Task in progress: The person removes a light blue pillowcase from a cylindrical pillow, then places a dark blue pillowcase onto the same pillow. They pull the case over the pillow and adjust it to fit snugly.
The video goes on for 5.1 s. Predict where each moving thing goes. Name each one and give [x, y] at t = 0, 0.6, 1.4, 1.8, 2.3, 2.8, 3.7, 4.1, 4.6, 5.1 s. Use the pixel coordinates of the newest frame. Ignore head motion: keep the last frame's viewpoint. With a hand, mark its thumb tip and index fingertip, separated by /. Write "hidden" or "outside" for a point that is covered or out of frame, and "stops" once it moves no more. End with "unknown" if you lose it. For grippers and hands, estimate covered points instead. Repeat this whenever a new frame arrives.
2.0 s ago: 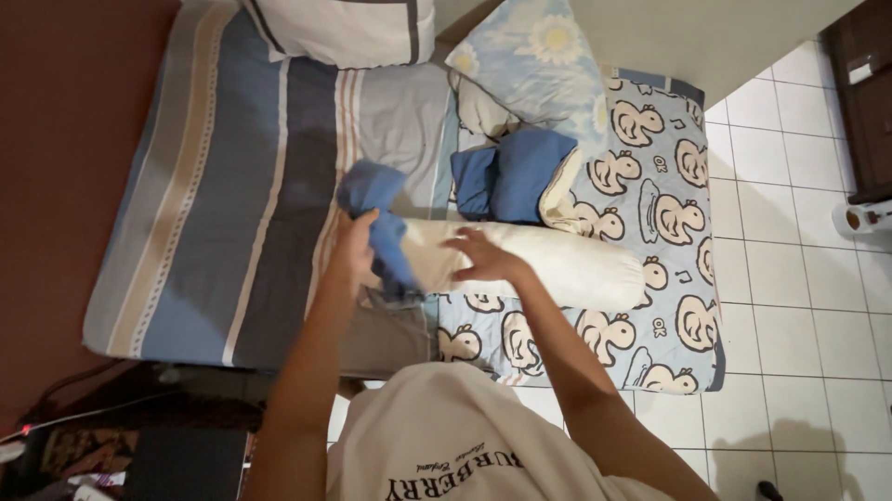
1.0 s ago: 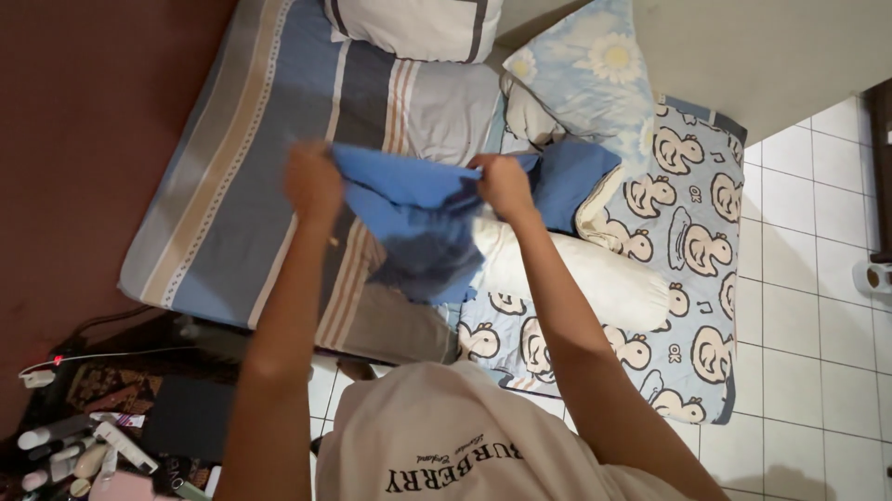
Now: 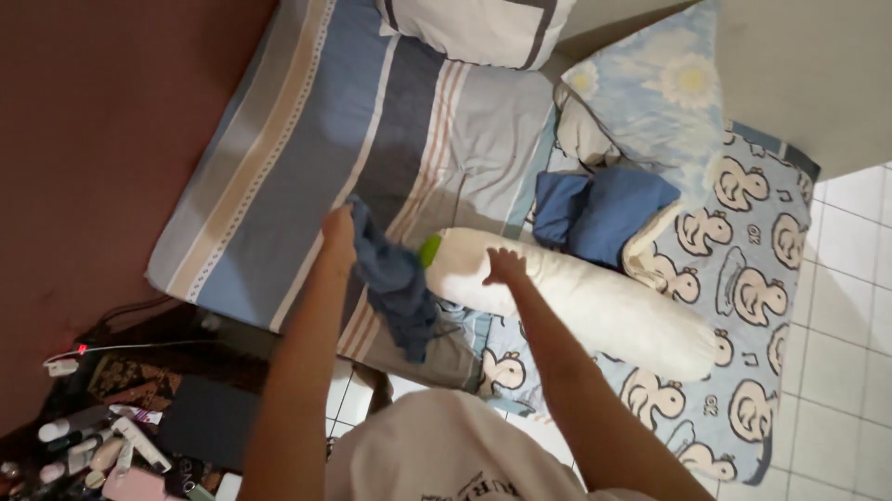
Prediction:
white cylindrical bolster pillow: [571, 301] [570, 306] [609, 311] [605, 316] [605, 315] [613, 331] [594, 333] [594, 336] [587, 338] [575, 328]
dark blue bolster pillowcase: [393, 283] [399, 282] [461, 270] [492, 232] [472, 252] [490, 266] [470, 268] [488, 293] [489, 293] [467, 294]
left hand: [352, 205]/[351, 208] [369, 216]/[371, 222] [527, 258]/[532, 245] [474, 242]/[479, 229] [493, 280]/[492, 284] [437, 277]/[442, 284] [525, 276]/[520, 258] [591, 327]/[596, 325] [512, 282]/[500, 269] [587, 330]/[581, 329]
right hand: [478, 284]/[484, 245] [462, 281]/[466, 252] [532, 287]/[560, 224] [551, 283]/[570, 228] [561, 262]/[592, 215] [558, 305]/[586, 252] [542, 277]/[570, 232] [564, 277]/[590, 246] [548, 256]/[554, 254] [548, 253]/[551, 251]

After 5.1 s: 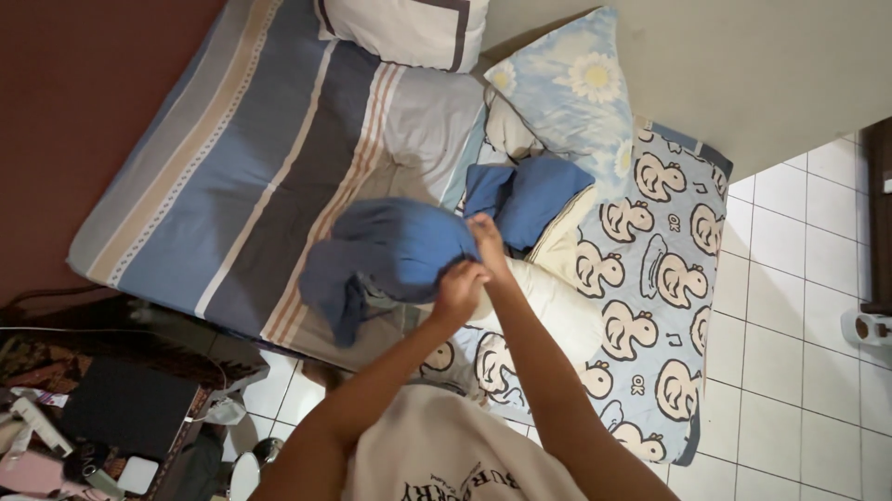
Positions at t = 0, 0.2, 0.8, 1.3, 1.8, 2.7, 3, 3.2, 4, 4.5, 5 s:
white cylindrical bolster pillow: [491, 285] [489, 284] [503, 282] [513, 284] [507, 295] [483, 288] [476, 276] [470, 267] [429, 276] [424, 255] [437, 238]
dark blue bolster pillowcase: [387, 253] [412, 240] [443, 244] [451, 244] [432, 287] [401, 235] [389, 215] [363, 226] [362, 211] [356, 188] [377, 164]
left hand: [489, 275]/[486, 276] [435, 282]/[433, 277] [445, 301]/[445, 308] [458, 240]/[428, 194] [441, 299]/[442, 279] [429, 272]/[414, 247] [402, 238]/[401, 239] [390, 238]/[389, 238] [433, 251]/[432, 253] [341, 231]/[333, 215] [407, 247]/[404, 252]
right hand: [468, 220]/[472, 219] [496, 211]/[502, 212] [535, 203]/[541, 207] [516, 214]/[521, 213] [481, 255]/[484, 247] [476, 230]/[471, 228] [458, 238]/[468, 228] [441, 294]/[459, 243] [427, 280]/[435, 255] [450, 274]/[462, 257] [446, 238]/[464, 233]

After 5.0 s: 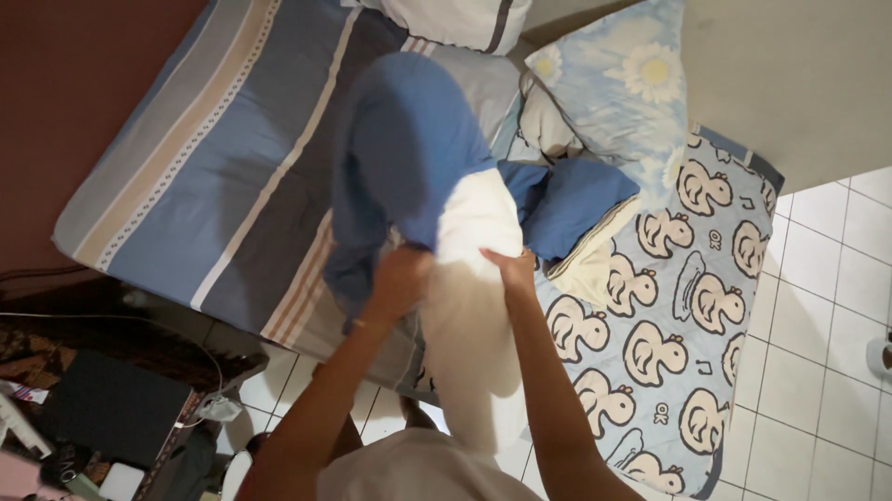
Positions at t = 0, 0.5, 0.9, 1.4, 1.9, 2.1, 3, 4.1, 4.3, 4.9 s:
white cylindrical bolster pillow: [460, 250] [452, 251] [464, 266] [458, 239] [457, 239] [461, 203] [421, 266] [425, 262] [412, 263] [422, 226]
dark blue bolster pillowcase: [397, 160] [375, 167] [396, 184] [400, 137] [356, 182] [370, 156] [319, 196] [363, 190] [355, 193] [387, 137]
left hand: [426, 258]/[422, 263] [424, 198]/[408, 180] [483, 257]/[485, 251] [395, 217]/[395, 213] [450, 266]/[443, 266] [429, 231]/[426, 237] [351, 219]/[349, 218] [401, 249]/[393, 241] [407, 237]/[403, 227] [418, 241]/[416, 229]
right hand: [471, 252]/[491, 246] [449, 259]/[466, 237] [474, 257]/[478, 252] [477, 246]/[494, 243] [471, 226]/[485, 210] [457, 240]/[459, 217] [376, 265]/[397, 217] [429, 272]/[458, 244] [417, 283]/[439, 271] [435, 247]/[451, 232]

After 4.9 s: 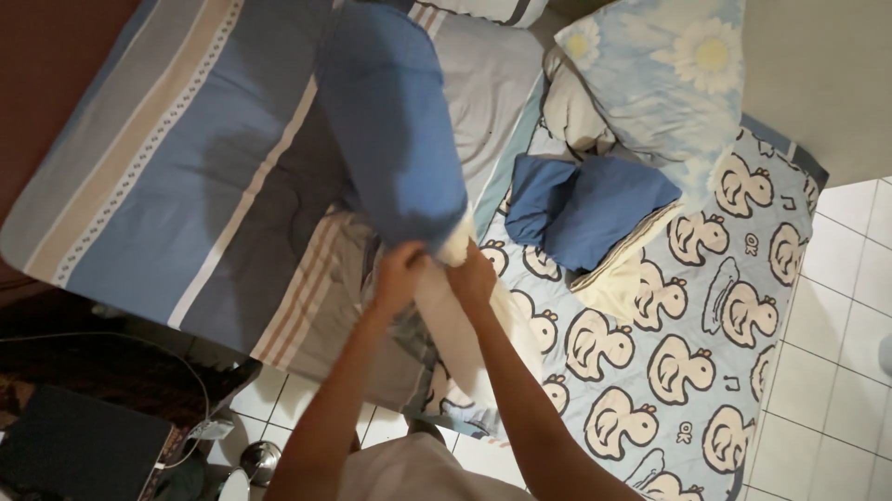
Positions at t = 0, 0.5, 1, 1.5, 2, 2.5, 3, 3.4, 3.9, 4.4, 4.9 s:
white cylindrical bolster pillow: [432, 237] [425, 238] [418, 240] [388, 252] [416, 231] [441, 260] [457, 234] [463, 243] [481, 237] [472, 242] [466, 232]
dark blue bolster pillowcase: [393, 132] [377, 138] [373, 140] [348, 151] [412, 124] [409, 147] [418, 118] [404, 164] [395, 195] [383, 192] [378, 179]
left hand: [429, 259]/[426, 243] [393, 236]/[389, 202] [415, 213]/[403, 192] [402, 213]/[400, 216] [423, 279]/[438, 262] [359, 208]/[368, 197] [397, 213]/[377, 192] [468, 268]/[479, 260] [498, 290]/[502, 269] [313, 204]/[311, 198] [338, 187]/[337, 190]
right hand: [446, 259]/[464, 240] [432, 271]/[455, 234] [427, 277]/[454, 246] [396, 266]/[414, 250] [437, 250]/[467, 223] [467, 222]/[472, 207] [541, 208]/[555, 216] [536, 226]/[540, 250] [549, 214]/[557, 214] [461, 235]/[482, 217] [394, 186]/[397, 184]

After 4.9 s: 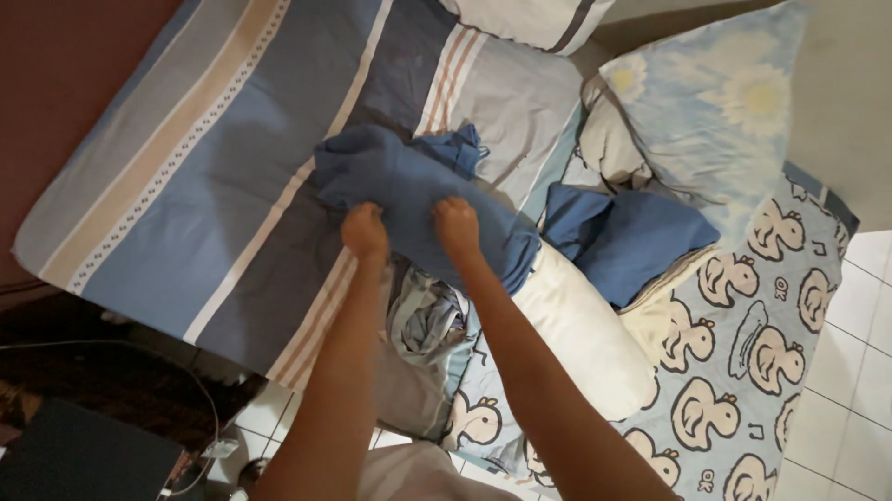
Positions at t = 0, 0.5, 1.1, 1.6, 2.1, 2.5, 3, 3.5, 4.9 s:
white cylindrical bolster pillow: [505, 262] [493, 260] [551, 291] [597, 315] [577, 322] [580, 326] [587, 326] [600, 337] [578, 338]
dark blue bolster pillowcase: [418, 202] [414, 211] [510, 198] [606, 264] [550, 237] [556, 258] [570, 274] [590, 270] [565, 294]
left hand: [376, 207]/[375, 210] [358, 214]/[370, 215] [506, 248]/[495, 249] [589, 324]/[577, 327] [545, 318]/[527, 317] [537, 323]/[523, 318] [556, 335]/[544, 329] [561, 325]/[537, 322] [505, 281]/[499, 283]
right hand: [435, 211]/[438, 209] [430, 223]/[435, 226] [579, 209]/[586, 207] [564, 215]/[564, 210] [671, 226]/[662, 222] [647, 257]/[645, 268] [589, 334]/[584, 338] [610, 318]/[605, 338] [528, 371]/[529, 382]

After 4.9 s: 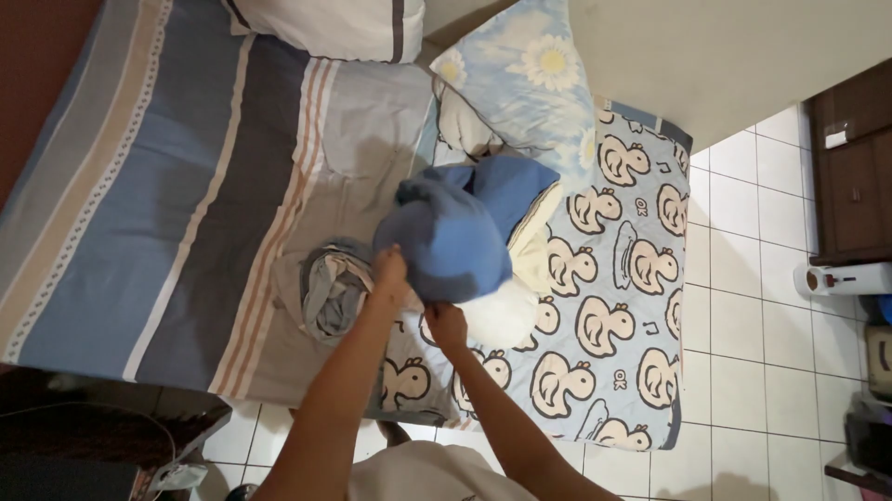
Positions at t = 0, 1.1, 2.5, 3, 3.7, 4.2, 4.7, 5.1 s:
white cylindrical bolster pillow: [463, 271] [449, 278] [454, 280] [445, 279] [437, 282] stops
dark blue bolster pillowcase: [443, 239] [438, 254] [446, 266] [442, 285] [437, 290] [438, 292] [435, 289] [433, 276]
left hand: [394, 242]/[395, 248] [417, 248]/[413, 248] [391, 235]/[392, 242] [408, 246]/[407, 258] [404, 242]/[396, 261] [401, 245]/[398, 266] [405, 268]/[402, 268] [393, 290]/[387, 294]
right hand: [427, 306]/[432, 316] [464, 203]/[467, 207] [489, 266]/[487, 270] [460, 265]/[466, 260] [455, 251]/[455, 252] [464, 224]/[468, 230] [467, 232]/[473, 234] [479, 226]/[486, 229]

